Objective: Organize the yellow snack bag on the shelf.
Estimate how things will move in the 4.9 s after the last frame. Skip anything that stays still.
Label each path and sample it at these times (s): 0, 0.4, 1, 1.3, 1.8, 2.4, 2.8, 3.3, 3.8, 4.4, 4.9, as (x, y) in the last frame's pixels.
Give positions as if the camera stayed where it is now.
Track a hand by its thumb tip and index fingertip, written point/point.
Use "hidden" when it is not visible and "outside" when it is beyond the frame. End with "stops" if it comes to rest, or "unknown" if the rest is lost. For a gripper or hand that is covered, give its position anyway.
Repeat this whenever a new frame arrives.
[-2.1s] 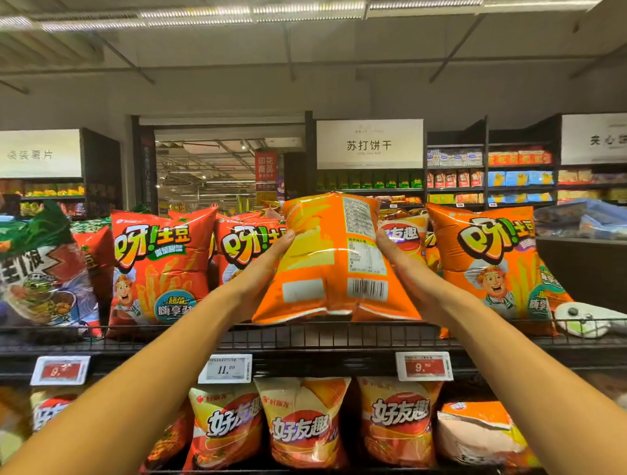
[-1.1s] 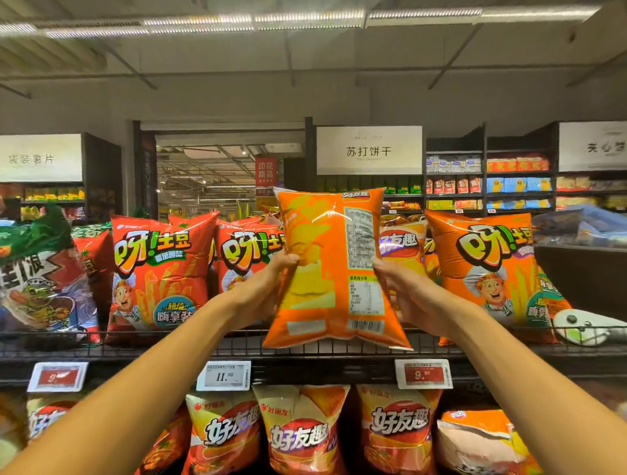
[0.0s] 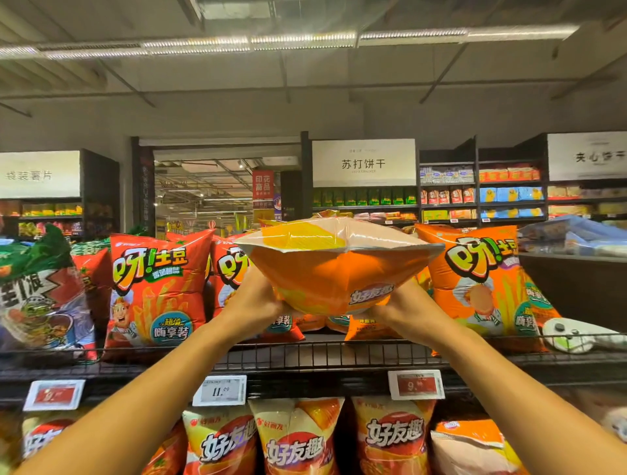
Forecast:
yellow-orange chip bag: (338, 262) (339, 264) (329, 267) (329, 282) (334, 264) (322, 255) (324, 260) (329, 251) (324, 270) (322, 291) (323, 291)
left hand: (312, 308)/(315, 274) (312, 304)/(313, 265) (302, 298)/(300, 259) (303, 295)/(301, 272) (293, 280)/(291, 257) (314, 260)/(301, 242) (294, 265)/(314, 256) (289, 258)/(298, 259) (301, 293)/(294, 278) (299, 308)/(292, 297) (299, 308)/(291, 302)
right hand: (349, 311)/(346, 275) (350, 308)/(346, 275) (355, 288)/(353, 260) (356, 284)/(351, 278) (364, 288)/(351, 264) (358, 270)/(359, 248) (370, 269)/(363, 260) (366, 273)/(363, 260) (346, 291)/(360, 274) (344, 303)/(354, 293) (349, 306)/(356, 292)

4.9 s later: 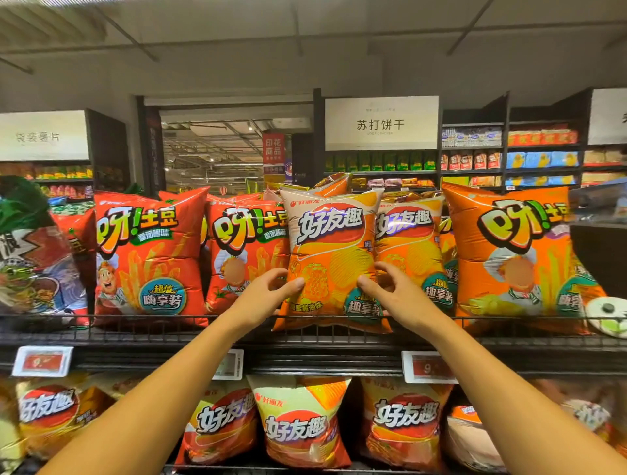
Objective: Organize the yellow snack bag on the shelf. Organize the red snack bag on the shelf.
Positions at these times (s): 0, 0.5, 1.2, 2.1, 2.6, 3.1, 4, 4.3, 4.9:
red tomato-flavor snack bag: (150, 259) (150, 259) (150, 259) (142, 259) (135, 254) (135, 242) (139, 234) (142, 239) (137, 249)
left hand: (303, 278)/(295, 271) (292, 284)/(278, 271) (113, 295)/(121, 284) (102, 284)/(114, 258) (84, 281)/(111, 256) (81, 281)/(105, 250) (76, 299)/(97, 253) (81, 306)/(103, 252) (91, 311)/(104, 261)
right hand: (360, 278)/(368, 262) (366, 276)/(374, 261) (286, 249)/(302, 222) (139, 282)/(202, 258) (127, 286)/(196, 253) (136, 267)/(197, 243) (134, 292)/(185, 258) (147, 302)/(165, 268) (139, 306)/(166, 271)

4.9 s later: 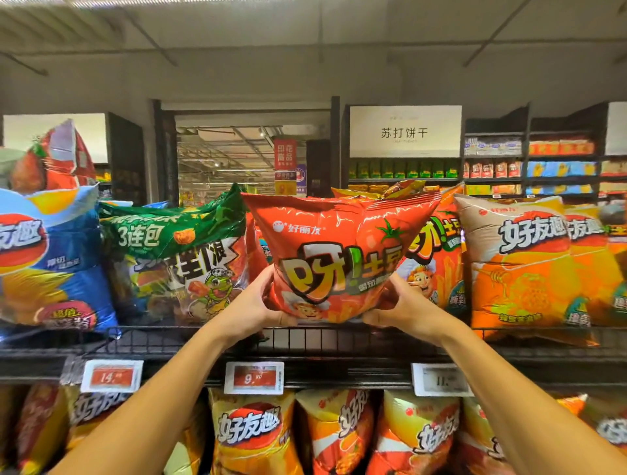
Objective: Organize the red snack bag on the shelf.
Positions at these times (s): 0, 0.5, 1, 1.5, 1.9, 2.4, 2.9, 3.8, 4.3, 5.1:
red tomato-flavor snack bag: (336, 258) (333, 233) (343, 238) (345, 247) (345, 246) (356, 250) (363, 219) (337, 236) (323, 244) (341, 249)
left hand: (302, 323)/(296, 270) (304, 298)/(297, 268) (312, 263)/(311, 261) (313, 238)/(312, 274) (314, 280)/(312, 267) (317, 294)/(309, 254) (362, 265)/(337, 228) (319, 248)/(313, 229) (321, 272)/(310, 233) (300, 259)/(311, 250)
right hand: (358, 318)/(362, 280) (368, 284)/(369, 264) (390, 262)/(378, 257) (389, 236)/(367, 259) (394, 275)/(381, 255) (393, 300)/(387, 249) (368, 272)/(395, 224) (382, 269)/(383, 228) (393, 254)/(400, 226) (393, 270)/(383, 246)

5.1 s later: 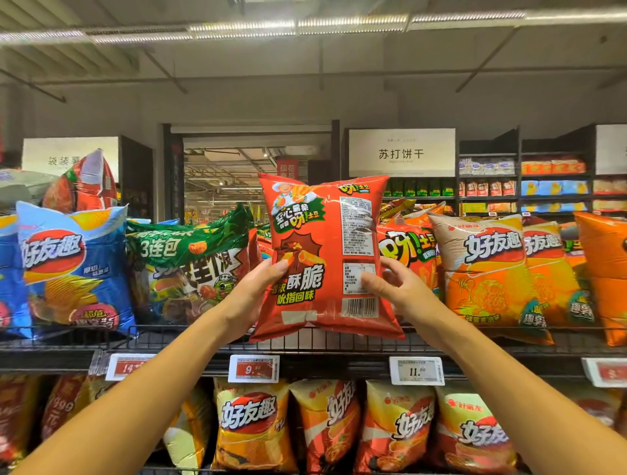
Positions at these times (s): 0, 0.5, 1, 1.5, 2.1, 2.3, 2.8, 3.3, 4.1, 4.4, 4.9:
red tomato-flavor snack bag: (324, 258) (330, 253) (331, 261) (331, 245) (334, 250) (333, 253) (338, 254) (330, 238) (340, 236) (334, 243) (319, 258)
left hand: (291, 265)/(302, 260) (292, 231)/(315, 250) (289, 238)/(304, 254) (294, 271)/(297, 246) (294, 298)/(295, 259) (289, 290)/(300, 266) (297, 292)/(302, 262) (317, 282)/(293, 234) (292, 239)/(298, 237) (298, 251)/(320, 253) (310, 260)/(282, 244)
right hand: (363, 273)/(362, 256) (371, 237)/(354, 251) (371, 244)/(355, 254) (369, 275)/(364, 247) (354, 307)/(364, 248) (352, 303)/(356, 260) (354, 305)/(358, 264) (361, 271)/(363, 244) (376, 259)/(365, 242) (372, 267)/(343, 263) (344, 272)/(356, 249)

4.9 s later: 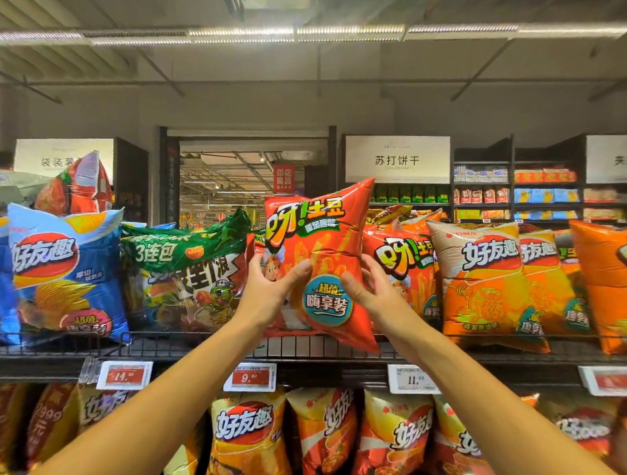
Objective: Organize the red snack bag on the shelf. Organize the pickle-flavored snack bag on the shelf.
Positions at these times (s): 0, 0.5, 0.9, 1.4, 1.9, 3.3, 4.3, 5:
red tomato-flavor snack bag: (318, 264) (328, 257) (325, 260) (326, 259) (323, 248) (311, 284) stops
left hand: (310, 266)/(280, 250) (297, 259)/(304, 269) (296, 273)/(301, 268) (292, 272)/(299, 264) (289, 261)/(284, 248) (285, 284)/(282, 275) (266, 286)/(262, 278) outside/(10, 329)
right hand: (344, 279)/(355, 255) (359, 289)/(375, 250) (359, 299)/(373, 257) (357, 302)/(369, 259) (354, 288)/(362, 257) (340, 294)/(348, 288) (349, 291)/(358, 277) (203, 301)/(205, 280)

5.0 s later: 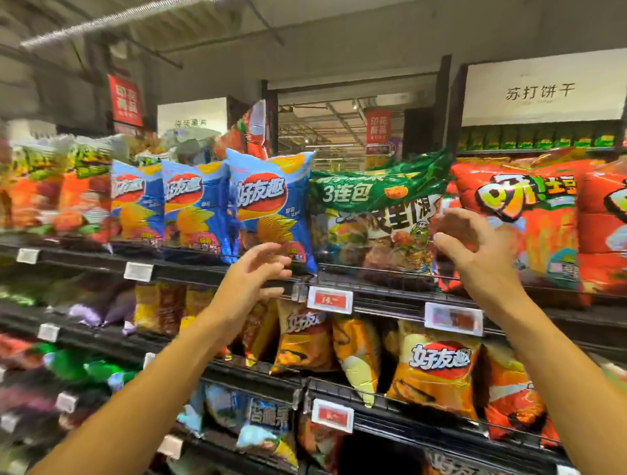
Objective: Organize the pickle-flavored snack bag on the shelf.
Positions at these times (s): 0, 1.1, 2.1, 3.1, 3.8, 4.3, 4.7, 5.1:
orange and white pickle-flavor snack bag: (88, 191) (88, 191) (82, 192) (86, 187) (76, 181) stops
left hand: (269, 263)/(274, 248) outside (66, 215)/(76, 212) (56, 216)/(83, 204) (45, 213)/(72, 203) (49, 212)/(77, 206) (40, 217)/(65, 201) (38, 219)/(72, 205)
right hand: (426, 237)/(430, 216) (94, 236)/(79, 228) (76, 215)/(109, 211) (64, 217)/(121, 207) (56, 210)/(114, 202) (61, 207)/(119, 207) (78, 205)/(123, 205) (70, 206)/(117, 202)

